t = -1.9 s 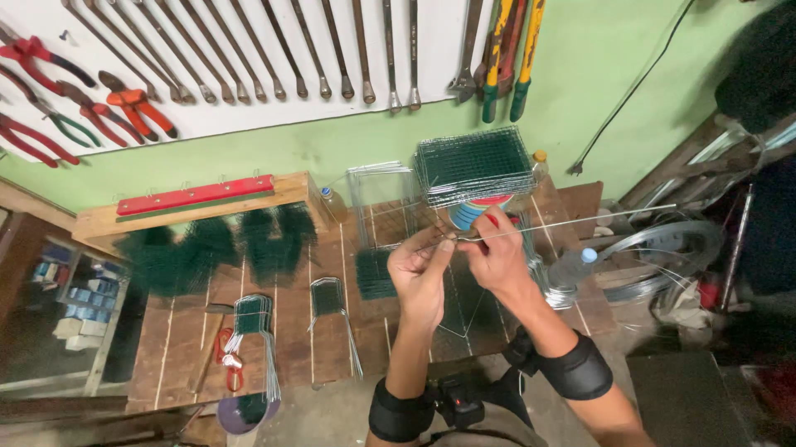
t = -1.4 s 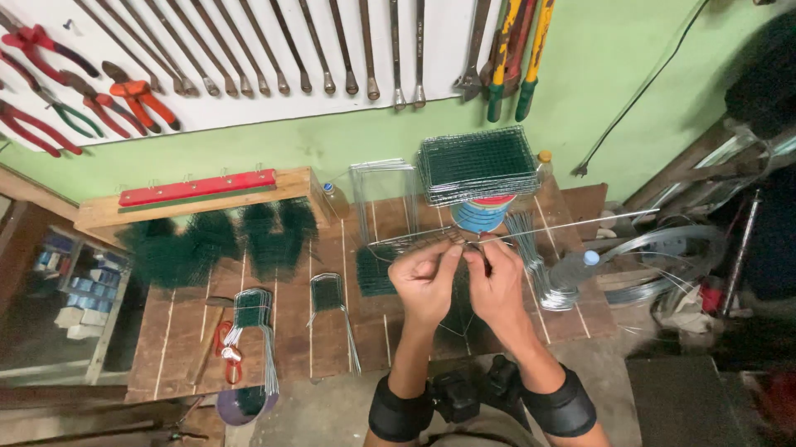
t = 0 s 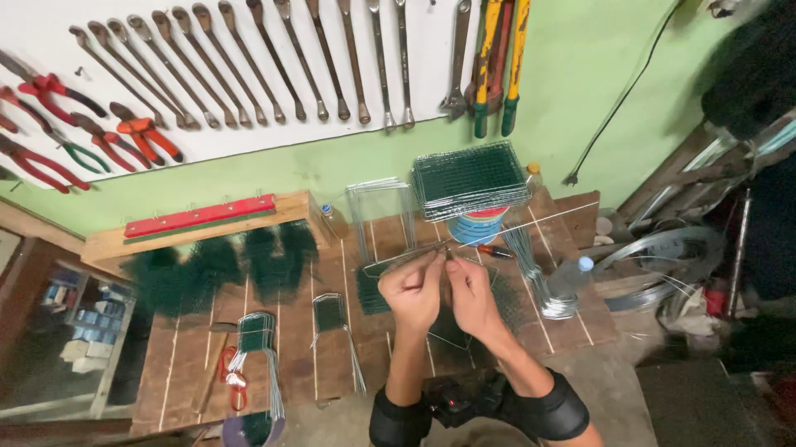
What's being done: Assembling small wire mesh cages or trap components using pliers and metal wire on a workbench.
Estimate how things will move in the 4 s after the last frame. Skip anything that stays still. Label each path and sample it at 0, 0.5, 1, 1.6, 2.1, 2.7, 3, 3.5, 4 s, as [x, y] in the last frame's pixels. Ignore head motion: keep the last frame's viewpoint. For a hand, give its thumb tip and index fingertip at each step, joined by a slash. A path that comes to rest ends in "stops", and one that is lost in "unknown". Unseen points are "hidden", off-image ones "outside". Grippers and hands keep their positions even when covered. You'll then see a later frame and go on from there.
red-handled pliers: hidden [484, 232] [487, 234] [496, 259] [526, 263] [547, 247] [552, 243] [557, 236] [556, 229]
bent wire frame with mesh panel: [445, 246] [434, 236] [447, 241] [457, 235] [473, 244] [502, 257] [512, 254] [517, 258] [514, 250]
left hand: [438, 254]/[436, 249] [442, 258]/[429, 231] [452, 262]/[443, 231] [457, 257]/[447, 231] [485, 269]/[460, 234] [473, 236]/[474, 231] [494, 226]/[479, 205] [492, 226]/[503, 223] [490, 217]/[497, 221]
right hand: [453, 261]/[452, 284] [462, 256]/[478, 237] [468, 269]/[489, 242] [468, 264]/[487, 243] [509, 254]/[504, 258] [527, 240]/[526, 242] [529, 242]/[529, 245] [538, 234]/[533, 239] [533, 228]/[536, 233]

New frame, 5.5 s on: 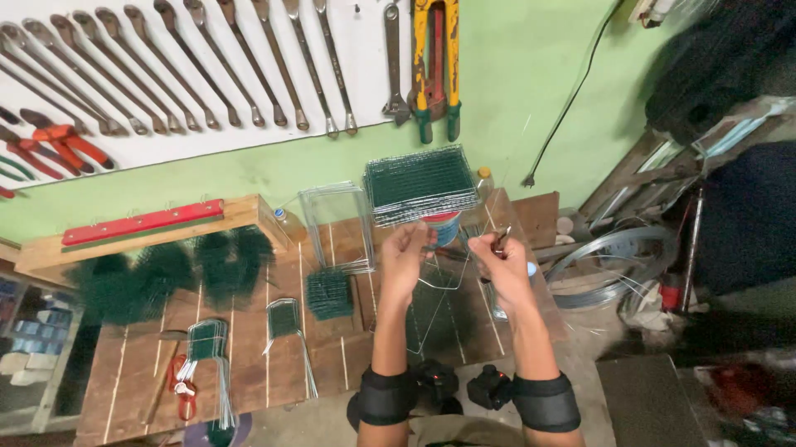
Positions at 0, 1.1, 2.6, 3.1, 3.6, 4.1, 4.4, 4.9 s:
red-handled pliers: [499, 245] [524, 232] [490, 259] [480, 266] [465, 256] [467, 261] [468, 252] [478, 255]
bent wire frame with mesh panel: [450, 258] [490, 198] [463, 250] [437, 229] [444, 231] [448, 234] [452, 226] [462, 230]
left hand: [421, 223]/[431, 226] [468, 250]/[440, 203] [456, 253]/[445, 228] [440, 251]/[427, 226] [449, 255]/[437, 228] [456, 252]/[445, 227] [461, 251]/[450, 223] [471, 250]/[462, 225]
right hand: [473, 242]/[477, 246] [519, 214]/[508, 207] [482, 250]/[475, 251] [458, 271]/[448, 259] [467, 259]/[452, 255] [472, 258]/[456, 268] [478, 257]/[465, 273] [485, 253]/[481, 277]

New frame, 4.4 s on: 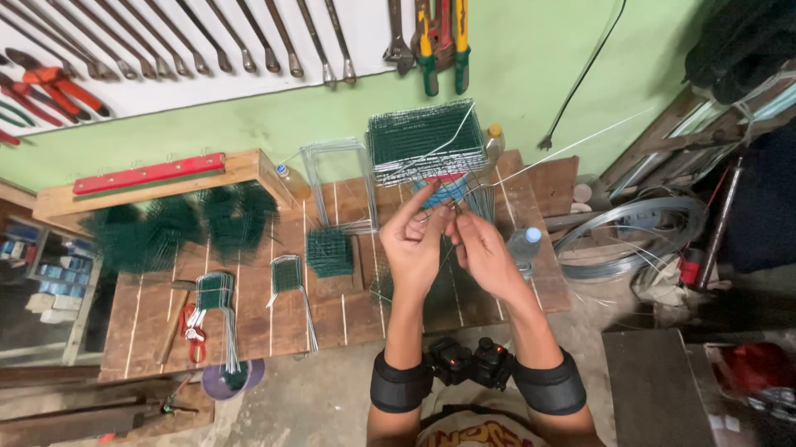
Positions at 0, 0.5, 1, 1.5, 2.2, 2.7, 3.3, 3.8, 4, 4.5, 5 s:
red-handled pliers: [455, 215] [465, 218] [473, 244] [480, 200] [450, 186] [449, 187] [449, 187] hidden hidden hidden [459, 184]
bent wire frame with mesh panel: [438, 186] [447, 191] [461, 209] [431, 184] [408, 180] [413, 188] [416, 184] [413, 191] [413, 191] [418, 201] [410, 181]
left hand: [444, 212]/[435, 183] [454, 212]/[446, 185] [450, 221]/[465, 208] [434, 209]/[423, 180] [406, 209]/[401, 178] [417, 217]/[409, 186] [423, 215]/[415, 186] [415, 207]/[407, 190] [411, 207]/[406, 192] [409, 207]/[410, 202] [414, 210]/[401, 172]
right hand: [464, 220]/[452, 237] [471, 216]/[466, 241] [473, 214]/[473, 242] [468, 205]/[478, 188] [437, 203]/[440, 180] [434, 209]/[435, 189] [432, 210]/[438, 193] [424, 207]/[424, 203] [426, 206]/[422, 207] [431, 208]/[431, 217] [432, 211]/[442, 187]

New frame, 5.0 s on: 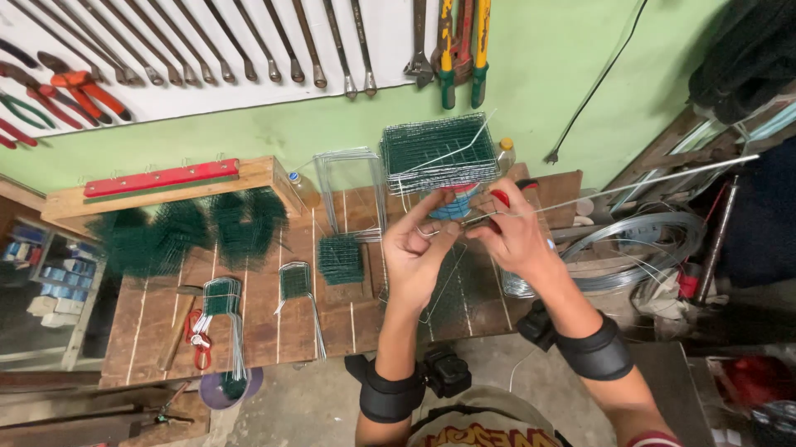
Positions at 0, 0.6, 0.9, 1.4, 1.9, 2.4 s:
red-handled pliers: [494, 202] [497, 196] [488, 202] [482, 228] [480, 213] [468, 188]
bent wire frame with mesh panel: [445, 199] [448, 197] [445, 194] [424, 200] [438, 199] [413, 190]
left hand: [451, 228]/[437, 190] [458, 229]/[444, 191] [456, 227]/[443, 192] [436, 222]/[401, 190] [438, 220]/[379, 179] [379, 204]/[356, 174]
right hand: [467, 228]/[476, 205] [462, 232]/[481, 207] [464, 224]/[474, 213] [455, 238]/[458, 219] [457, 206]/[452, 205] [437, 193]/[440, 187]

